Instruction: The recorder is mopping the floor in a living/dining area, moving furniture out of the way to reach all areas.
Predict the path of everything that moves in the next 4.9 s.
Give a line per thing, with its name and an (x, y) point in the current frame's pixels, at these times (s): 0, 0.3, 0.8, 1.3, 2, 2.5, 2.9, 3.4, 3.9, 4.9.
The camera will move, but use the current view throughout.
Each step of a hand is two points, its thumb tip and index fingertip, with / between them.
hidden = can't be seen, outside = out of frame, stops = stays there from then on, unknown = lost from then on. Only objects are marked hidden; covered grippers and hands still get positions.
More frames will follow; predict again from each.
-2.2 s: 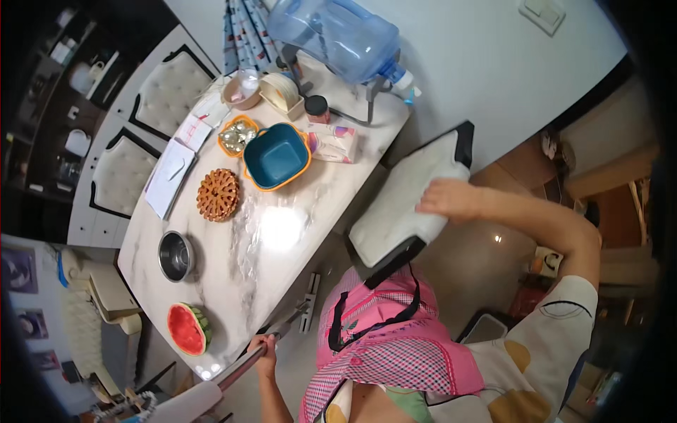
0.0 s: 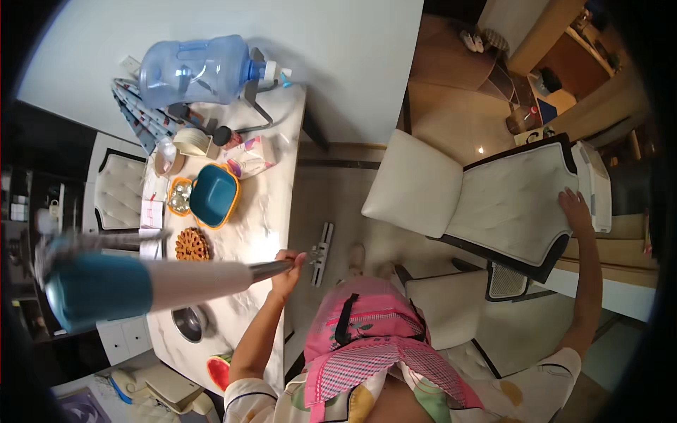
sponge mop with white and blue handle: (264, 271) (431, 209) (400, 222) (352, 195) (395, 262) (372, 299) (337, 294) (384, 397) (334, 362) outside
left hand: (300, 256)/(293, 260) (395, 220)/(392, 214) (379, 225)/(379, 219) (328, 199)/(330, 193) (380, 266)/(382, 262) (360, 294)/(366, 289) (323, 281)/(326, 277) (378, 389)/(382, 388) (319, 340)/(323, 339) (390, 416)/(393, 415)
right hand: (566, 209)/(559, 201) (508, 191)/(506, 142) (457, 249)/(462, 237) (385, 204)/(390, 193) (459, 316)/(463, 313) (439, 373)/(435, 380) (369, 362)/(376, 358) outside (363, 422)/(366, 421) outside

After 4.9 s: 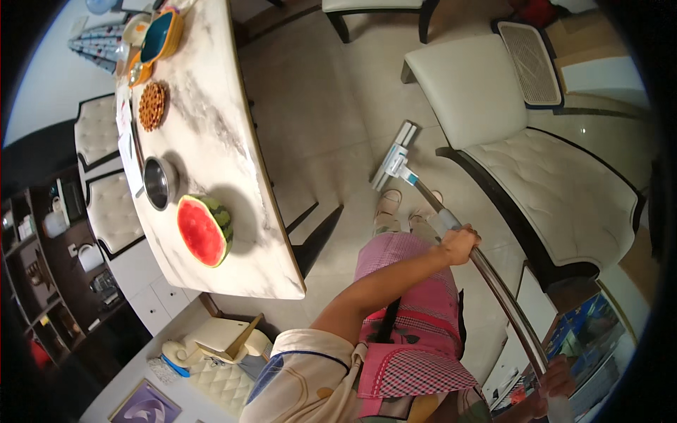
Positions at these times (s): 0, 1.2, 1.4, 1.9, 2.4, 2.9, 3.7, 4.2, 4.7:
sponge mop with white and blue handle: (478, 259) (483, 231) (432, 185) (461, 254) (433, 213) (428, 231) (365, 177) (460, 246) (346, 242)
left hand: (465, 252)/(469, 247) (463, 220)/(469, 216) (416, 171)/(422, 168) (446, 238)/(449, 235) (410, 190)/(412, 188) (417, 215)/(418, 210) (351, 161)/(355, 157) (442, 236)/(443, 228) (413, 236)/(415, 231)
right hand: (552, 391)/(547, 392) (554, 386)/(558, 382) (498, 329)/(505, 318) (515, 372)/(518, 368) (490, 316)/(492, 312) (475, 333)/(481, 328) (417, 270)/(429, 266) (535, 338)/(544, 330) (589, 257)/(596, 218)

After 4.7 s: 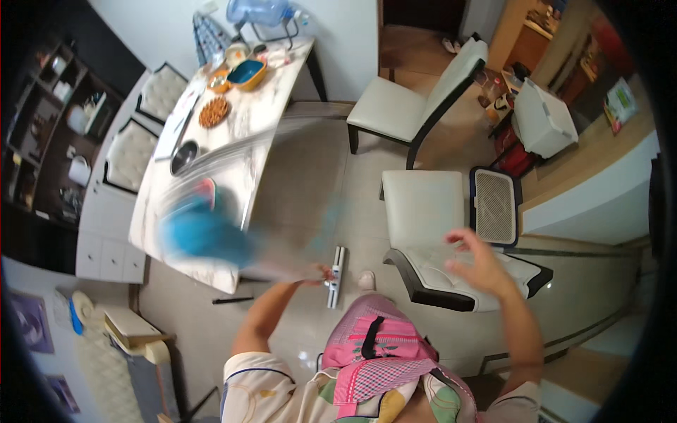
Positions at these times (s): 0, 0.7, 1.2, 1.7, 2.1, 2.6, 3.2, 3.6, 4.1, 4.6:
sponge mop with white and blue handle: (286, 266) (318, 342) (318, 342) (319, 342) (340, 356) (332, 319) (345, 338) (350, 338) (386, 275) (402, 219)
white tufted dining chair: (421, 109) (421, 109) (421, 109) (421, 109) (421, 109) (421, 109) (421, 109) (421, 109) (434, 112) (439, 118)
white tufted dining chair: (444, 249) (448, 259) (421, 232) (379, 217) (342, 195) (305, 174) (294, 179) (281, 175) stops
left hand: (336, 279)/(338, 280) (392, 266)/(393, 272) (355, 250)/(358, 246) (315, 258)/(323, 250) (297, 255)/(301, 245) (262, 233)/(265, 227) (276, 265)/(283, 264) (337, 227)/(335, 220) (423, 129)/(420, 125) (436, 112)/(439, 120)
right hand: (453, 265)/(457, 237) (511, 249)/(514, 262) (481, 197)/(491, 207) (430, 162)/(450, 163) (352, 123)/(372, 120) (296, 119)/(312, 115) (286, 116)/(299, 121) (368, 85)/(372, 88) (458, 50)/(459, 50) (466, 60)/(470, 62)

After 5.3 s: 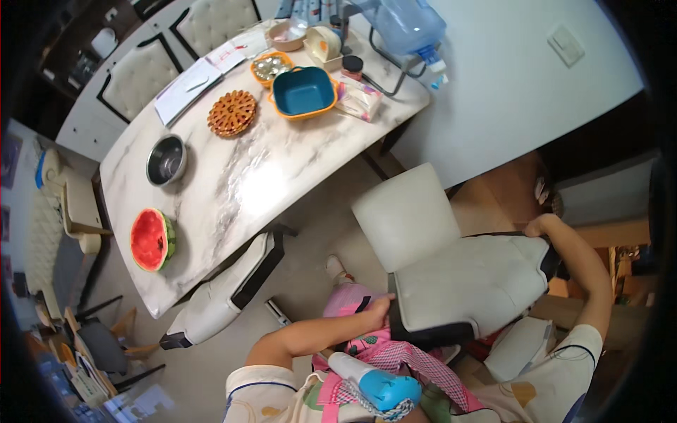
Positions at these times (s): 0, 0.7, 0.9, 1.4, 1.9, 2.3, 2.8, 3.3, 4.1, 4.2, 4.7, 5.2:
sponge mop with white and blue handle: (324, 353) (324, 353) (324, 353) (324, 353) (350, 293) (340, 290) (353, 324) (450, 297) (346, 348) (329, 350) (256, 368) (178, 393)
white tufted dining chair: (444, 259) (398, 217) (391, 207) (381, 188) (367, 181) stops
left hand: (396, 293)/(401, 301) (326, 244)/(342, 246) (316, 230)/(331, 230) (312, 234)/(320, 241) (309, 315)/(306, 311) (303, 306)/(297, 305) (342, 314)/(339, 312) (450, 282)/(454, 280) (365, 343)/(367, 345) (349, 346)/(351, 348) (264, 383)/(268, 387) (184, 409)/(185, 411)
right hand: (524, 230)/(529, 229) (454, 164)/(457, 166) (433, 152)/(437, 156) (401, 141)/(392, 131) (341, 343)/(312, 339) (335, 319)/(319, 305) (417, 326)/(417, 324) (533, 327)/(535, 323) outside outside outside outside

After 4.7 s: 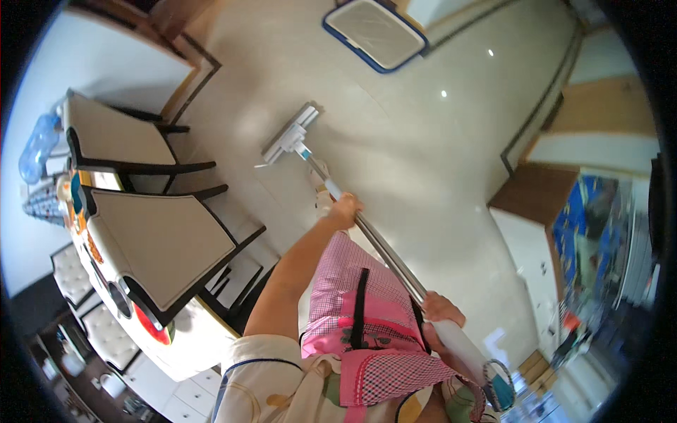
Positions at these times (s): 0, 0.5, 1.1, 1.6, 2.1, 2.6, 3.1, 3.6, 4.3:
sponge mop with white and blue handle: (368, 231) (434, 357) (347, 324) (403, 406) outside (342, 405) (339, 393) outside (313, 415)
left hand: (351, 219)/(357, 214) (419, 344)/(424, 344) (318, 279)/(322, 274) (389, 375)/(392, 377) (350, 410)/(351, 411) (332, 370)/(335, 370) (326, 350)/(330, 351) (314, 420)/(314, 420) (313, 390)/(314, 389)
right hand: (425, 326)/(434, 320) outside (390, 396)/(389, 388) outside outside outside outside outside outside

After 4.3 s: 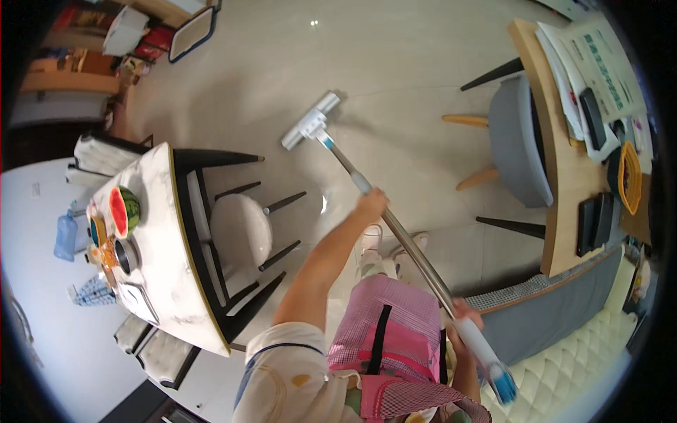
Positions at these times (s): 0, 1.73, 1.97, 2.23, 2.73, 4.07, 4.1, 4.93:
sponge mop with white and blue handle: (394, 224) hidden hidden hidden (340, 290) (390, 253) (375, 248) (391, 217)
round beige stool: (243, 231) (292, 269) (322, 304) (313, 320) stops
left hand: (381, 210)/(383, 210) (314, 295)/(316, 297) (343, 329)/(345, 330) (351, 317)/(345, 318) (369, 262)/(357, 262) (383, 243)/(384, 236) (371, 238)/(372, 231) (379, 211)/(382, 207)

